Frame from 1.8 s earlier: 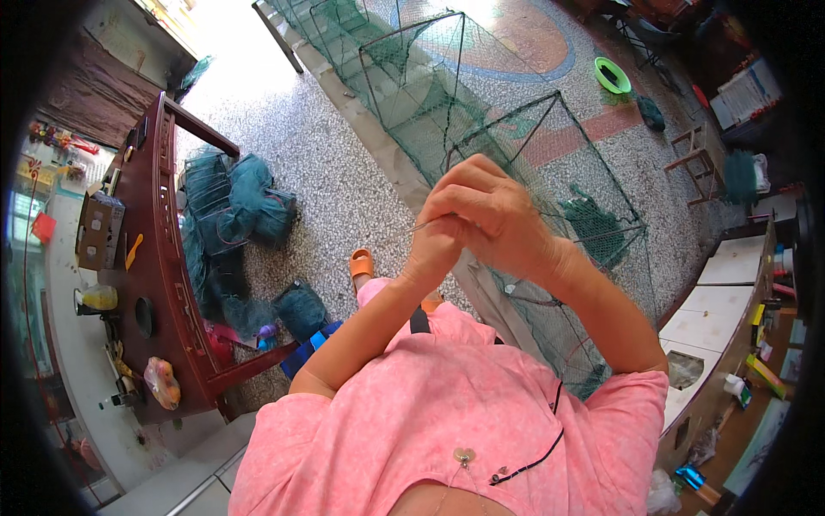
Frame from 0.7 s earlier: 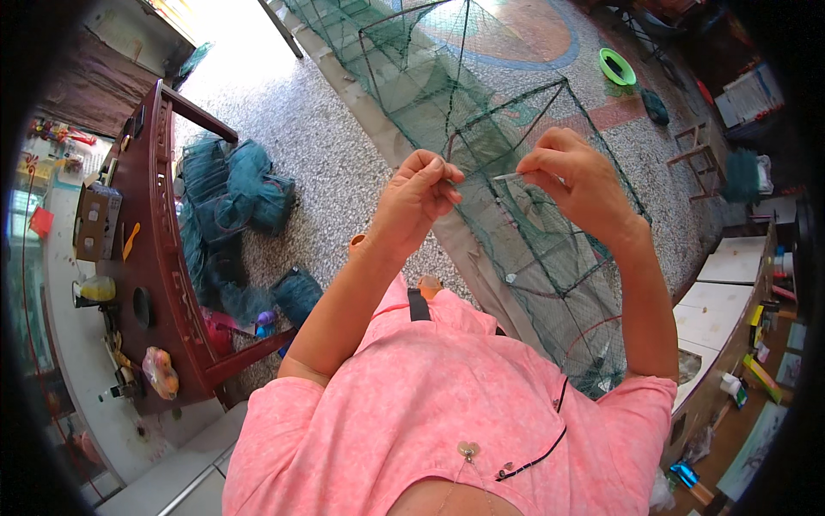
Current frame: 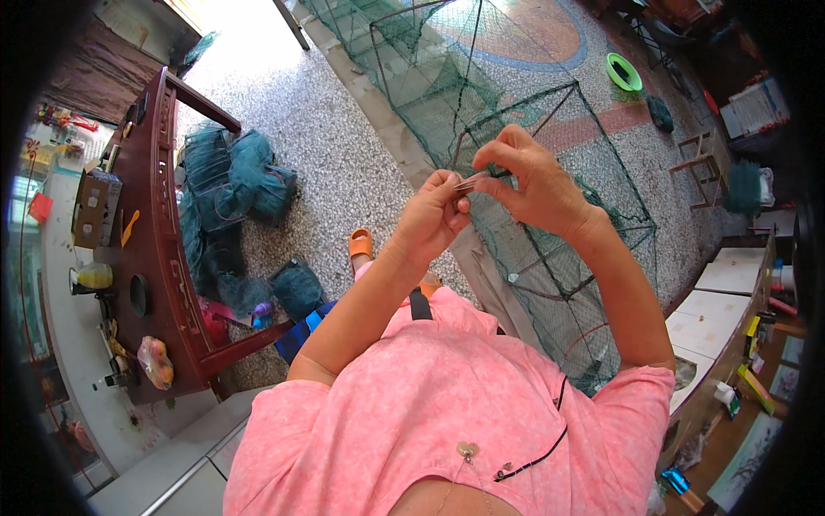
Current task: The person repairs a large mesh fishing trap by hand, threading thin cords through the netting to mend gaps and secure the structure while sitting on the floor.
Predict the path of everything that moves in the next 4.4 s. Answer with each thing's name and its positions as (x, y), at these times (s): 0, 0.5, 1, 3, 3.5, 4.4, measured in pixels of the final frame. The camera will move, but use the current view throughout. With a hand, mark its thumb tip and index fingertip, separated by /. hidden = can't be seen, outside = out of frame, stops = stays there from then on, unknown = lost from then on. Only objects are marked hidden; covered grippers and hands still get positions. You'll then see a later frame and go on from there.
netting needle wound with dark green twine: (491, 173) (506, 150) hidden (740, 154) (525, 150) (472, 161)
left hand: (452, 174)/(454, 179) (491, 194)/(492, 165) (461, 150)/(469, 158) (470, 166)/(474, 169) (438, 147)/(445, 154) (446, 161)/(449, 160)
right hand: (489, 183)/(491, 173) (511, 124)/(516, 116) unknown

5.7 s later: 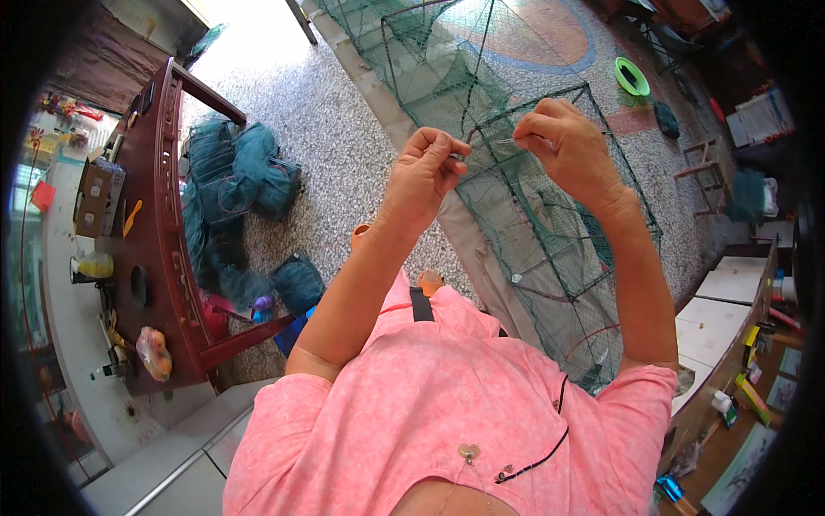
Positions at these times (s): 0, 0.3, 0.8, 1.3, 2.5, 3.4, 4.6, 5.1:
netting needle wound with dark green twine: (536, 139) (525, 139) (468, 160) (603, 77) (517, 133) (453, 144) (574, 89) (524, 136)
left hand: (440, 136)/(444, 142) (444, 142)/(449, 149) (456, 153)/(455, 151) (490, 164)/(489, 159) (444, 132)/(446, 144) (453, 141)/(456, 134) (442, 99)/(450, 105) (448, 119)/(453, 127)
right hand: (528, 139)/(530, 137) (509, 143)/(510, 139) (470, 159)/(469, 151) (661, 36)/(639, 50) (517, 132)/(519, 128) (458, 142)/(457, 134) (562, 88)/(556, 80) (519, 139)/(517, 133)

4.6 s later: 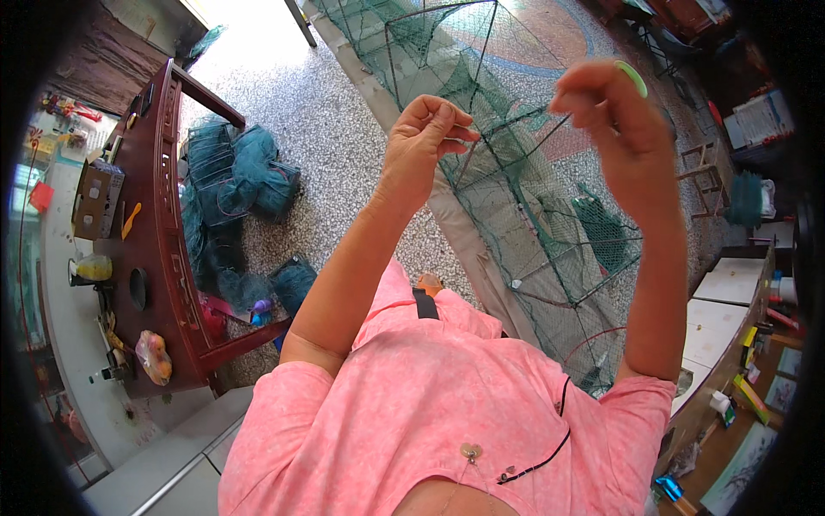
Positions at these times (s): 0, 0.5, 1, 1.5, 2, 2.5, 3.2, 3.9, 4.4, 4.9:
netting needle wound with dark green twine: (583, 103) (529, 144) (478, 144) (393, 125) (594, 59) (635, 199) (500, 112) (439, 120) outside (482, 31)
left hand: (449, 107)/(456, 113) (454, 127)/(458, 134) (467, 143)/(467, 144) (474, 146)/(481, 126) (497, 167)/(510, 153) (463, 117)/(471, 130) (454, 95)/(454, 102) (435, 127)/(435, 129) (437, 97)/(443, 101) (405, 59)/(408, 74)
right hand: (572, 102)/(566, 94) (524, 147)/(521, 142) (470, 150)/(478, 141) (372, 124)/(389, 107) (648, 14)/(659, 2) (633, 159)/(629, 174) (511, 113)/(512, 112) (444, 124)/(447, 114) outside (483, 33)/(486, 26)

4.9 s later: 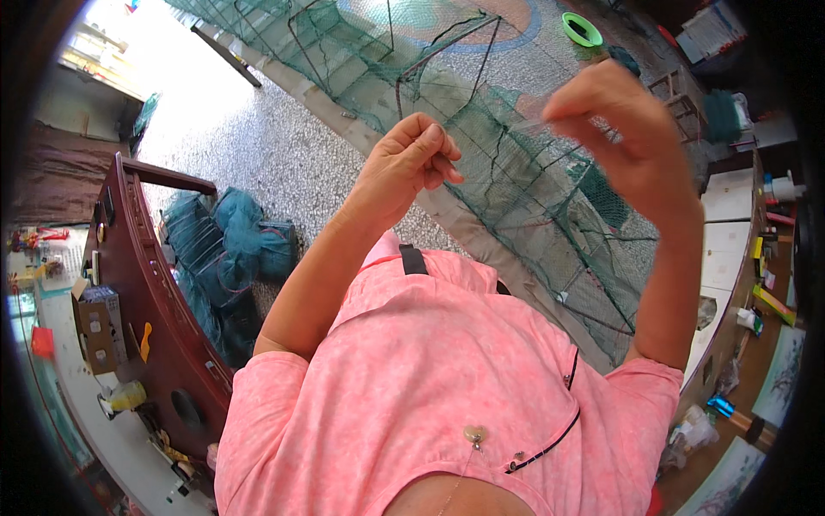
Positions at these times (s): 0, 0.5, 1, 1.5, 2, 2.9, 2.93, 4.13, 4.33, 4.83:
netting needle wound with dark green twine: (567, 120) (521, 149) (454, 169) (707, 133) (563, 235) (507, 147) (508, 148) (501, 179) (503, 183) (544, 189)
left hand: (437, 127)/(444, 145) (448, 143)/(451, 166) (470, 168)/(467, 158) (486, 165)/(495, 165) (496, 128)/(489, 134) (507, 115)/(505, 124) (506, 113)/(506, 123) (434, 155)/(451, 149) (374, 135)/(378, 135) (358, 132)/(354, 125)
right hand: (569, 124)/(572, 113) (515, 154)/(519, 148) (431, 179)/(444, 160) unknown

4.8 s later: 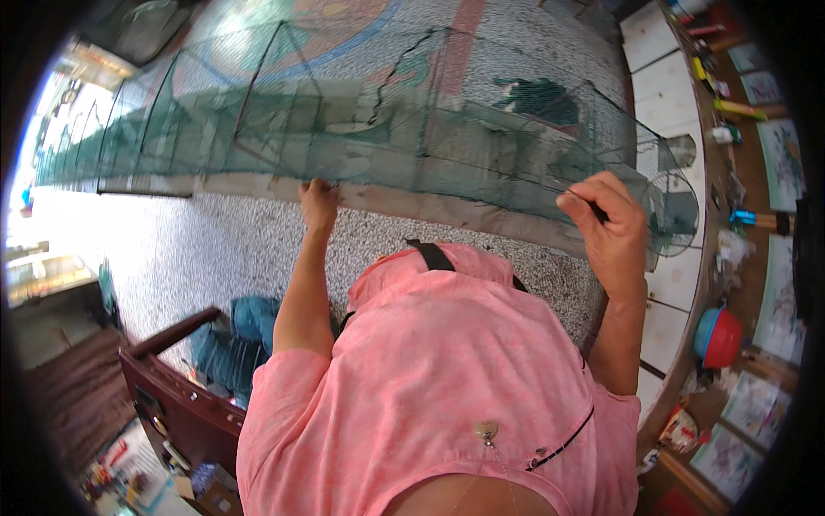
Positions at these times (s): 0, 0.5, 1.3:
netting needle wound with dark green twine: (593, 208) (589, 158) (578, 139)
left hand: (334, 192)/(325, 188) (359, 215)/(359, 206) (503, 164)/(509, 160)
right hand: (560, 200)/(574, 197) (563, 146)/(577, 155) (553, 133)/(566, 139)

